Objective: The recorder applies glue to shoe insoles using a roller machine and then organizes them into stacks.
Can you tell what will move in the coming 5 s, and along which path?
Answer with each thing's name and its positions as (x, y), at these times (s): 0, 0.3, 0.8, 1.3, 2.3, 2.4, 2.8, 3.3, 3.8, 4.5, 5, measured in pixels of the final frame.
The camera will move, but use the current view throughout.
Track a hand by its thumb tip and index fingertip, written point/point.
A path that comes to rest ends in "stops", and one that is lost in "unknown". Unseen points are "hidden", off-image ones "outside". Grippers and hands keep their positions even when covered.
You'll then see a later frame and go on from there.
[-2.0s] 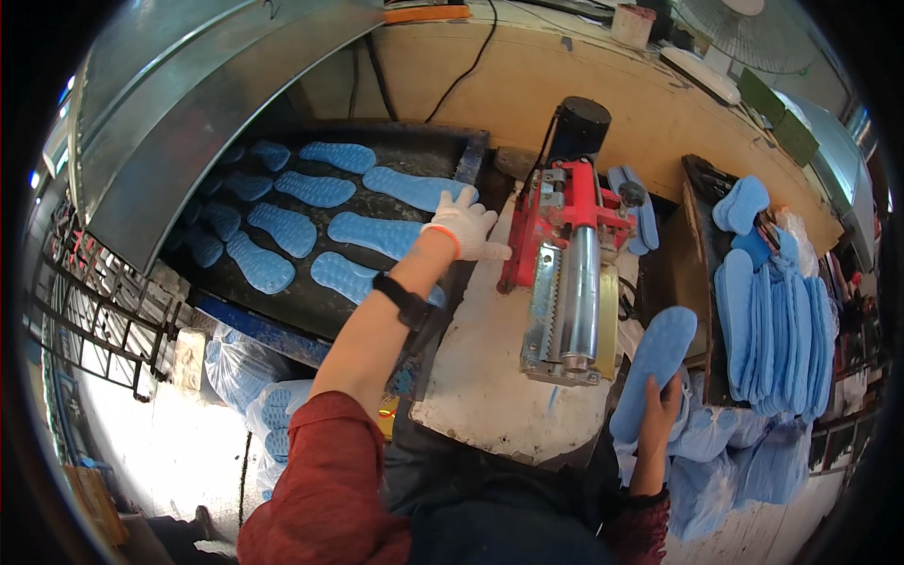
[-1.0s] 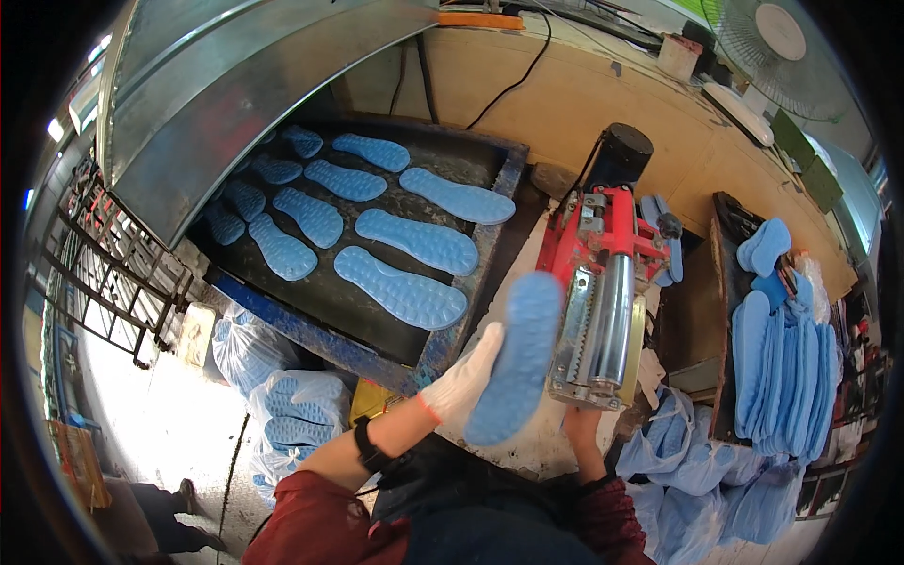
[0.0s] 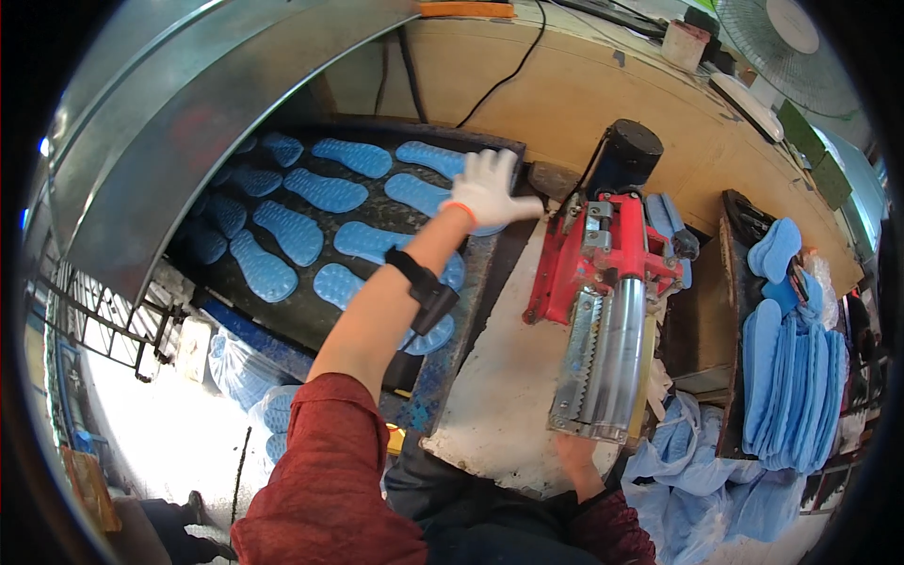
stack of blue insoles: hidden hidden hidden hidden hidden hidden (678, 483) (600, 482) (553, 468) (549, 470) (512, 424)
left hand: (536, 211)/(509, 157) (507, 226)/(495, 170) (474, 400)/(476, 402) (464, 426)/(457, 410) (504, 437)/(496, 419) (501, 438)/(494, 419) (542, 464)/(544, 446) (570, 491)/(575, 437) (539, 465)/(526, 417) (543, 476)/(512, 405) (491, 404)/(497, 376)
right hand: (558, 422)/(566, 401) (549, 429)/(558, 411) (637, 415)/(635, 409) (612, 424)/(623, 437) (663, 412)/(654, 414) (654, 436)/(643, 435) (690, 478)/(677, 470) (604, 500)/(576, 473) (577, 483)/(544, 453) (561, 497)/(531, 459) (516, 418)/(497, 408)

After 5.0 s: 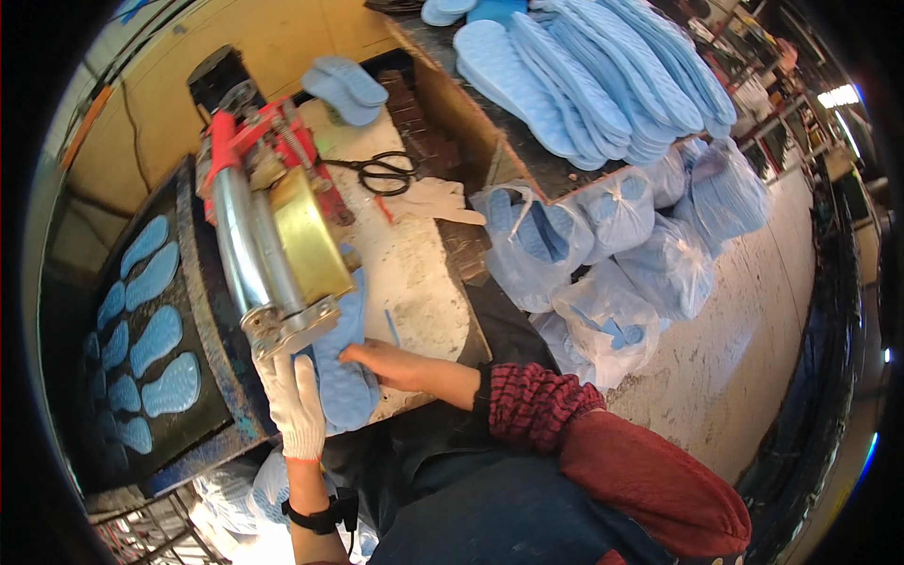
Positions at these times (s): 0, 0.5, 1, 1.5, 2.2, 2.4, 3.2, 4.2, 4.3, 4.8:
stack of blue insoles: (339, 360) (345, 320) (333, 329) (334, 321) (333, 299) (336, 300) (315, 374) stops
stack of blue insoles: hidden hidden hidden hidden (550, 264) (568, 272) (491, 312) (437, 305) stops
left hand: (301, 364)/(284, 338) (366, 354)/(341, 303) (359, 365)/(344, 321) (365, 362)/(375, 337) (388, 365)/(383, 363) (389, 371)/(383, 352) (494, 330)/(487, 279) (405, 303)/(404, 283) (401, 296)/(397, 280) (416, 321)/(370, 286)
right hand: (338, 352)/(329, 357) (531, 229)/(526, 235) (479, 267)/(496, 252) (461, 280)/(486, 267) (542, 247)/(568, 211) (574, 276)/(590, 237) (584, 256)/(606, 199) (462, 293)/(467, 276) (464, 292)/(465, 274) (481, 286)/(461, 271)

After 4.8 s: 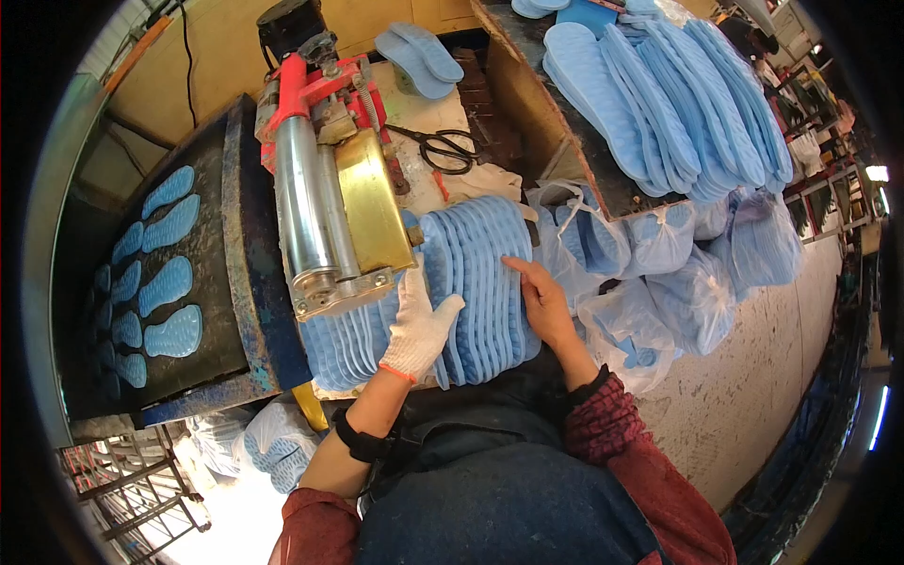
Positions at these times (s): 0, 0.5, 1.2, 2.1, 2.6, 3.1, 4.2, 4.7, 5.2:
stack of blue insoles: (477, 290) (473, 291) (446, 296) (462, 295) (468, 276) stops
white work glove: (487, 182) (487, 182) (487, 182) (487, 182) (498, 186) (508, 130) (565, 269) (560, 354) (558, 327)
left hand: (454, 302)/(414, 258) (460, 304)/(418, 260) (452, 305)/(447, 288) (247, 323)/(224, 295) (255, 318)/(245, 297) (258, 315)/(249, 295) (345, 409)/(313, 356) (471, 356)/(480, 340) (462, 355)/(460, 338)
right hand: (523, 280)/(507, 262) (507, 265)/(513, 244) (466, 290)/(468, 284) (485, 213)/(500, 212) (513, 171)/(513, 172) (526, 139)/(503, 118) (587, 247)/(558, 237) (637, 317)/(566, 297) (603, 291)/(589, 274)

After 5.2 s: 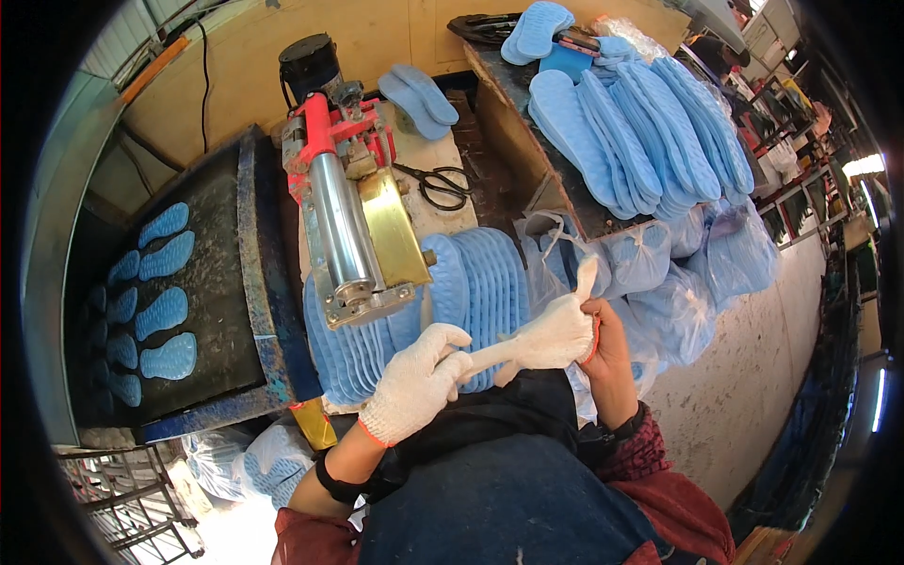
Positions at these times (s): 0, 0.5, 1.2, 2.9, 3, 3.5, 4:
white work glove: (548, 336) (489, 286) (554, 295) (524, 261) (527, 266) hidden hidden
left hand: (467, 362)/(464, 349) (516, 330)/(510, 318) (530, 326)/(524, 322) (537, 373)/(525, 368) (534, 374)/(524, 371) (549, 306)/(543, 287) (563, 349)/(563, 342)
right hand: (586, 305)/(572, 292) (531, 330)/(512, 282) (521, 347)/(522, 328) (497, 233)/(506, 184) (495, 240)/(521, 192) (502, 248)/(519, 208) (456, 264)/(446, 236)

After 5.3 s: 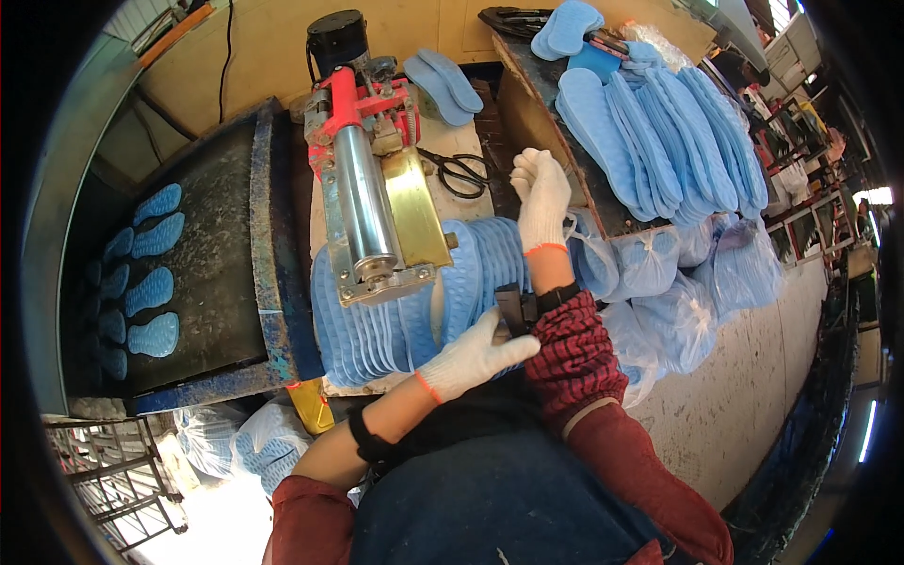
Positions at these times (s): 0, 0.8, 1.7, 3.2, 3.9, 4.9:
blue insole: hidden hidden hidden (431, 183) (357, 225) (187, 319)
left hand: (535, 341)/(511, 315) (597, 347)/(595, 322) (553, 389)/(543, 371) (236, 306)/(253, 258) (328, 260)/(335, 235) (232, 248)/(222, 198)
right hand: (547, 153)/(526, 152) (496, 154)/(508, 160) (513, 31)/(497, 31) (474, 200)/(453, 170) (422, 303)/(425, 272) (473, 191)/(444, 172)

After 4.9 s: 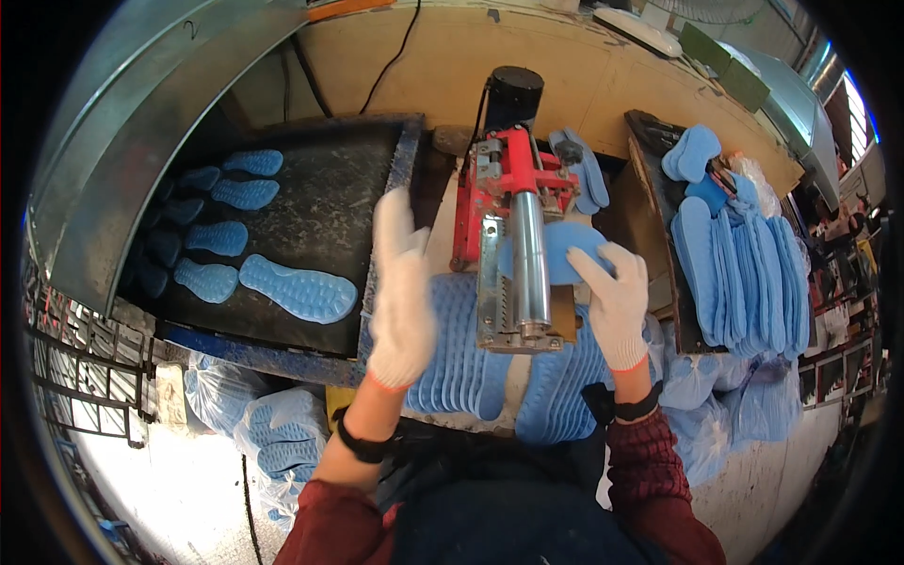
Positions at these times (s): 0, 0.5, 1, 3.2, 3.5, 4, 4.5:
blue insole: (565, 253) (470, 281) (325, 245) (288, 235) stops
blue insole: hidden hidden hidden (330, 189) (345, 167) stops
blue insole: hidden hidden hidden (616, 260) (558, 250) (449, 287) (339, 160)
left hand: (403, 253)/(392, 197) (421, 280)/(438, 257) (325, 250)/(298, 230) (306, 160)/(294, 170) (443, 174)/(448, 140) (406, 283)/(436, 276) (291, 152)/(320, 143)
right hand: (597, 280)/(583, 257) (547, 364)/(570, 328) (550, 351)/(564, 345) (621, 296)/(620, 268) (602, 277)/(596, 249) (539, 353)/(547, 330) (556, 357)/(564, 332)

